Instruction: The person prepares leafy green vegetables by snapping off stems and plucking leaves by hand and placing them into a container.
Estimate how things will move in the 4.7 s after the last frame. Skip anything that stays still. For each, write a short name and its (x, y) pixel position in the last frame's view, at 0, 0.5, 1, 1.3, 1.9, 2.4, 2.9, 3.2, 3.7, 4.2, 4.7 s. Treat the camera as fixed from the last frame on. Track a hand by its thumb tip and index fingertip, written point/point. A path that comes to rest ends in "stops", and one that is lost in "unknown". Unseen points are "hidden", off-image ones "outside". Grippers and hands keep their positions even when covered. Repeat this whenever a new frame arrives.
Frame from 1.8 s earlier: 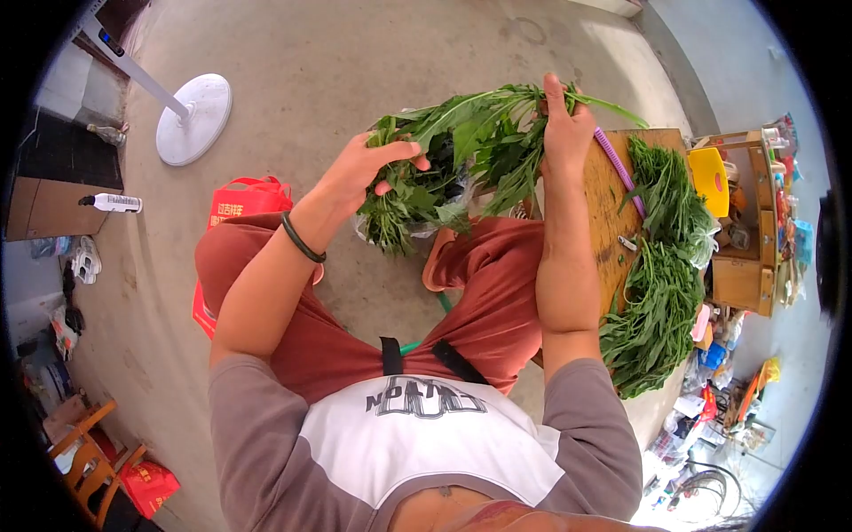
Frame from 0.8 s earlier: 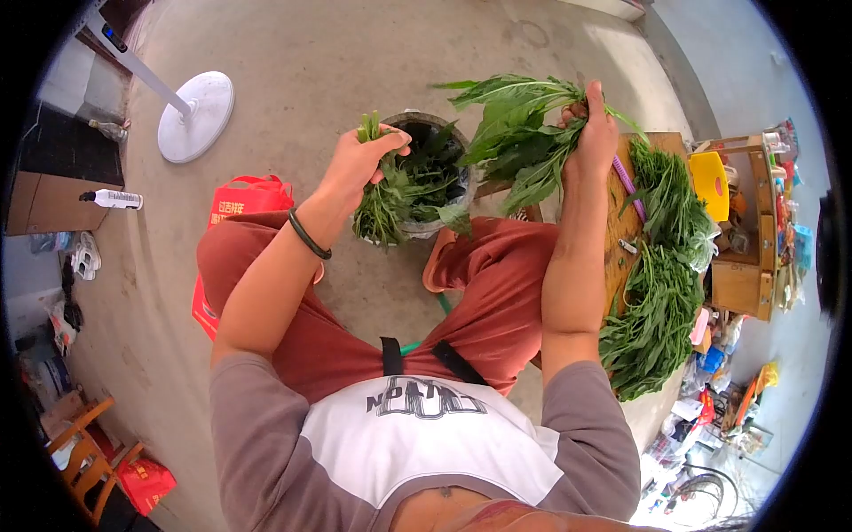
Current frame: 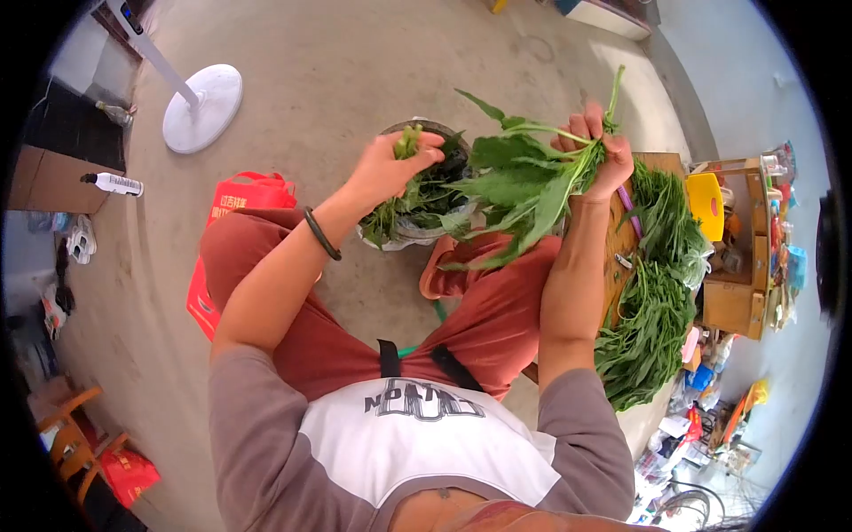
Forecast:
bunch of leafy green stalks: (397, 189) (415, 195) (405, 188) (396, 184) (369, 182) (395, 185) (393, 175) (394, 175) (390, 176) (414, 168) (423, 177)
bunch of long green leaves: (539, 176) (526, 183) (536, 160) (531, 158) (534, 189) (472, 218) (473, 200) (470, 202) (476, 200) (472, 186) (506, 213)
left hand: (435, 148)/(441, 145) (449, 154)/(449, 142) (410, 120)/(422, 115) (414, 130)/(422, 119) (398, 117)/(400, 117) (430, 142)/(432, 146) (424, 135)/(428, 137) (431, 142)/(433, 142) (417, 121)/(417, 127) (434, 127)/(439, 123) (441, 119)/(443, 129)
right hand: (611, 135)/(598, 134) (583, 150)/(570, 151) (594, 138)/(582, 126) (596, 130)/(588, 111) (568, 127)/(553, 123) (438, 202)/(433, 196) (448, 163)/(443, 155) (441, 160)/(435, 153) (451, 152)/(450, 146) (462, 132)/(456, 139) (479, 161)/(473, 174)

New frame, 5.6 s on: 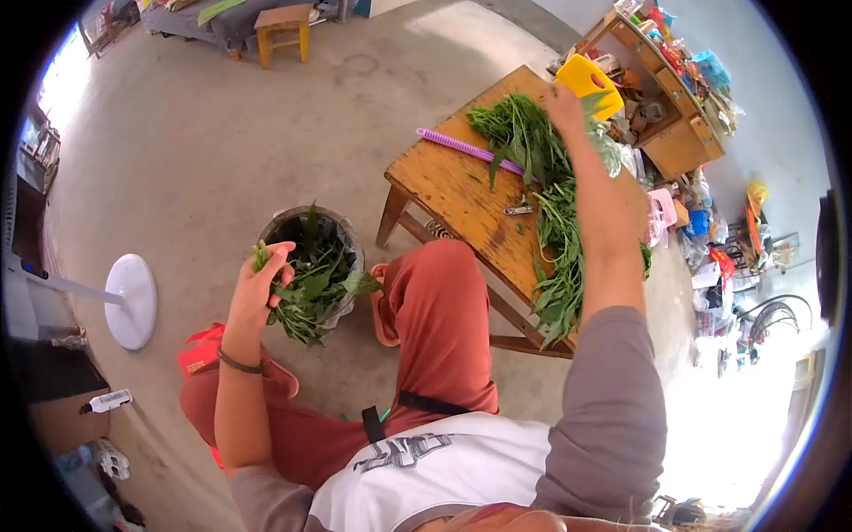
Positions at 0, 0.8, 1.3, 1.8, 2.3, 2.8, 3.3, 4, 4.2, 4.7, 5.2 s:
bunch of leafy green stalks: (296, 299) (294, 294) (258, 287) (275, 279) (256, 305) (258, 301) (263, 313) (256, 304) (250, 304) (256, 300) (273, 280)
bunch of long green leaves: (590, 126) (497, 146) (497, 146) (497, 146) (497, 146) (497, 146) (497, 146) hidden hidden hidden hidden
bunch of tender green shoots: hidden hidden hidden hidden (331, 249) (299, 295) (314, 314) (288, 289) (283, 291) (313, 277) (329, 265)
left hand: (283, 248)/(291, 248) (243, 246)/(270, 247) (203, 240)/(232, 227) (225, 242)/(253, 228) (229, 251)/(241, 252) (240, 254)/(249, 253) (261, 270)/(269, 271) (234, 252)/(242, 252) (232, 252)/(240, 254) (238, 252)/(243, 246) (254, 235)/(259, 228)
right hand: (541, 83)/(547, 86) (494, 83)/(523, 68) (253, 277)/(265, 265) (277, 231)/(283, 221) (293, 204)/(295, 204) (274, 253)/(271, 254) (289, 273)/(287, 274) (267, 231)/(268, 225) (272, 270)/(281, 264) (283, 234)/(282, 242) (292, 203)/(288, 211)

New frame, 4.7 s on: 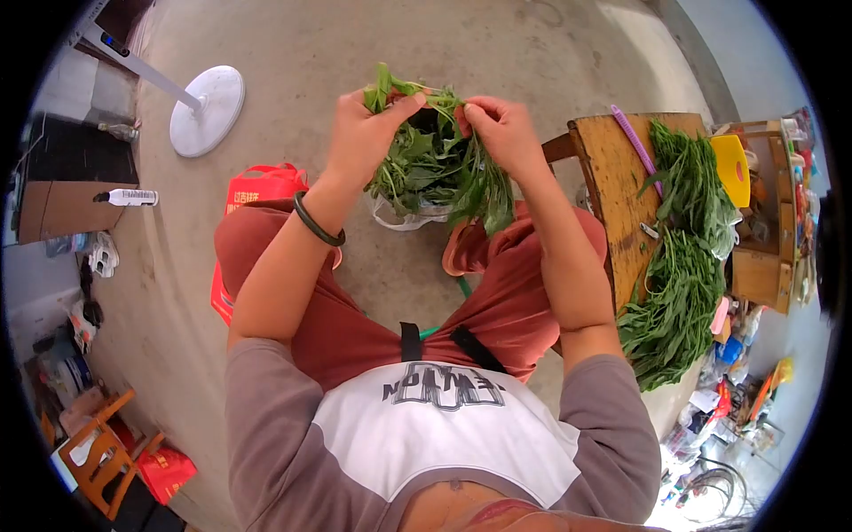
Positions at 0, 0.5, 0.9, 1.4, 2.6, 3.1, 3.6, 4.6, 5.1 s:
bunch of leafy green stalks: (405, 157) (442, 147) (445, 140) (446, 149) (420, 191) (419, 191) (416, 180) (413, 169) (414, 182)
bunch of tender green shoots: (479, 170) (504, 170) (515, 179) (526, 170) (502, 134) (510, 132) (514, 125) (508, 177) (544, 161)
left hand: (422, 96)/(424, 94) (453, 91)/(457, 88) (460, 78)/(463, 78) (469, 103)/(471, 109) (468, 122)/(453, 153) (460, 146)/(461, 154) (447, 123)/(448, 130) (433, 120)/(434, 127) (453, 131)/(453, 135)
right hand: (467, 110)/(456, 117) (497, 89)/(484, 93) (513, 83)/(497, 89) (516, 100)/(507, 98) (569, 68)/(558, 72) (566, 64)/(570, 78) (569, 67)/(578, 84) (493, 105)/(489, 121) (650, 91)/(624, 116)

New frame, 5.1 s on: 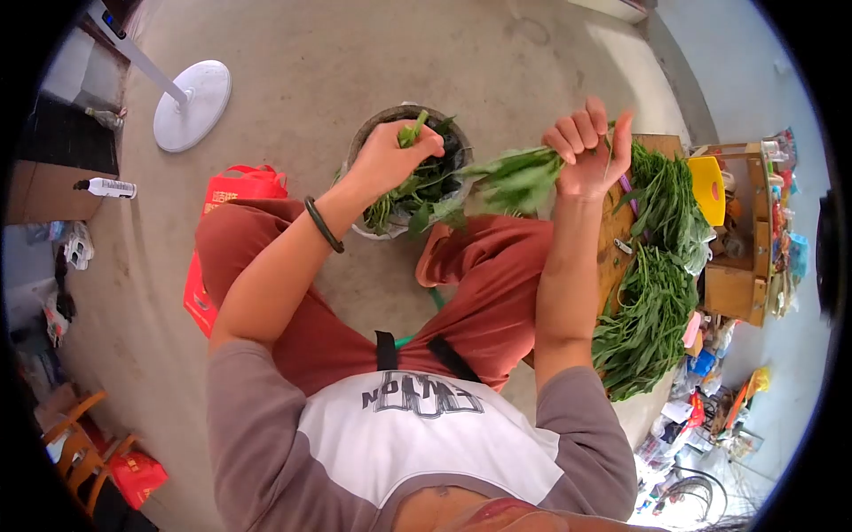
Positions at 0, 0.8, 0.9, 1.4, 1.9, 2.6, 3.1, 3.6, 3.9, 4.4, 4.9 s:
bunch of leafy green stalks: (397, 190) (382, 173) (372, 157) (373, 157) (399, 156) (396, 166) (391, 165) (371, 158) (376, 165) (387, 173) (371, 173)
bunch of tender green shoots: (526, 176) (512, 181) (499, 203) (465, 193) (459, 206) (490, 183) (484, 183) (482, 200) (472, 196) (474, 181) (463, 196)
long leafy green stalk: hidden hidden hidden hidden hidden (462, 162) (431, 159) (405, 166) (408, 161) (429, 187) (412, 169)
left hand: (439, 142)/(438, 146) (417, 104)/(420, 122) (400, 87)/(407, 108) (360, 68)/(393, 87) (382, 71)/(422, 92) (420, 110)/(421, 111) (423, 119)/(423, 114) (400, 104)/(384, 106) (408, 114)/(391, 119) (435, 129)/(418, 146) (414, 110)/(405, 124)
right hand: (633, 114)/(606, 136) (503, 108)/(499, 129) (441, 167)/(449, 164) (438, 160)/(443, 154) (400, 155)/(412, 143) (461, 126)/(456, 128) (449, 137)/(445, 134) (442, 157)/(440, 159) (448, 138)/(443, 148) (465, 104)/(468, 104) (423, 150)/(426, 146)

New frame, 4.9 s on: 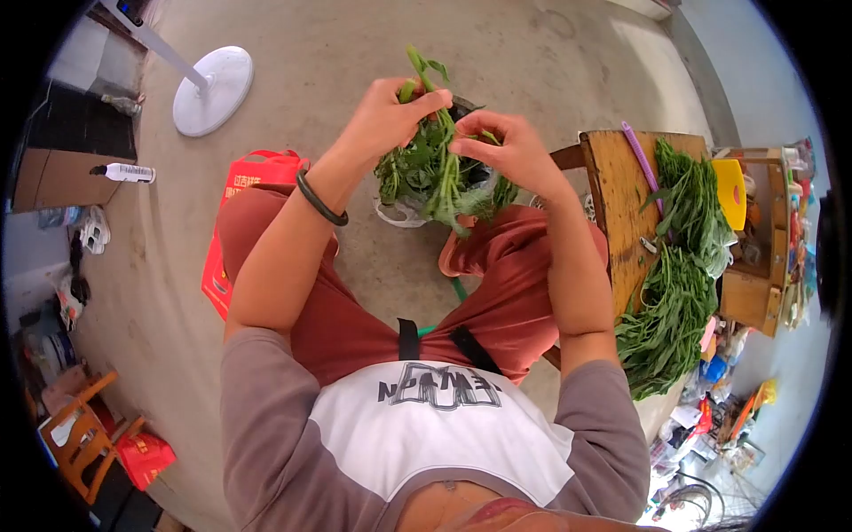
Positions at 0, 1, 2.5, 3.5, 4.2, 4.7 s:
bunch of leafy green stalks: (406, 160) (416, 161) (427, 162) (425, 173) (433, 173) (438, 172)
bunch of tender green shoots: (498, 186) (518, 182) (529, 166) (568, 144) (566, 158) (557, 128)
long leafy green stalk: (447, 157) (478, 165) (488, 136) hidden hidden hidden
left hand: (452, 97)/(442, 111) (449, 97)/(451, 103) (453, 94)/(451, 97) (458, 131)/(450, 120) (475, 129)/(461, 144) (480, 136)/(466, 147)
right hand: (460, 138)/(462, 135) (481, 132)/(470, 130) (513, 101)/(509, 105) (635, 85)/(615, 92) (645, 90)/(631, 100) (627, 92)/(610, 98)

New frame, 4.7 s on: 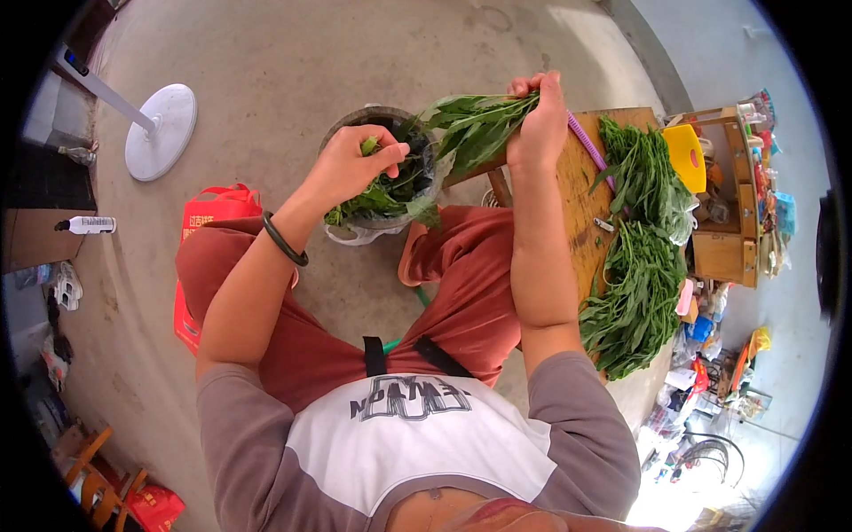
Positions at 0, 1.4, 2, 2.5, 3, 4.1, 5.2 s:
bunch of leafy green stalks: (367, 190) (411, 153) (424, 151) (421, 173) (392, 172) (384, 161) (384, 190)
bunch of tender green shoots: (483, 125) (475, 176) (485, 177) (491, 189) (470, 186) (465, 167) (432, 195)
left hand: (403, 147)/(393, 160) (361, 111)/(378, 103) (400, 144)/(390, 136) (367, 105)/(361, 104) (387, 115)/(391, 114) (351, 101)/(363, 105) (366, 122)/(376, 135)
right hand: (553, 75)/(535, 85) (437, 122)/(434, 122) (436, 124)/(446, 124) (428, 162)/(439, 155) (410, 154)/(411, 147) (438, 113)/(436, 113) (387, 147)/(386, 142)

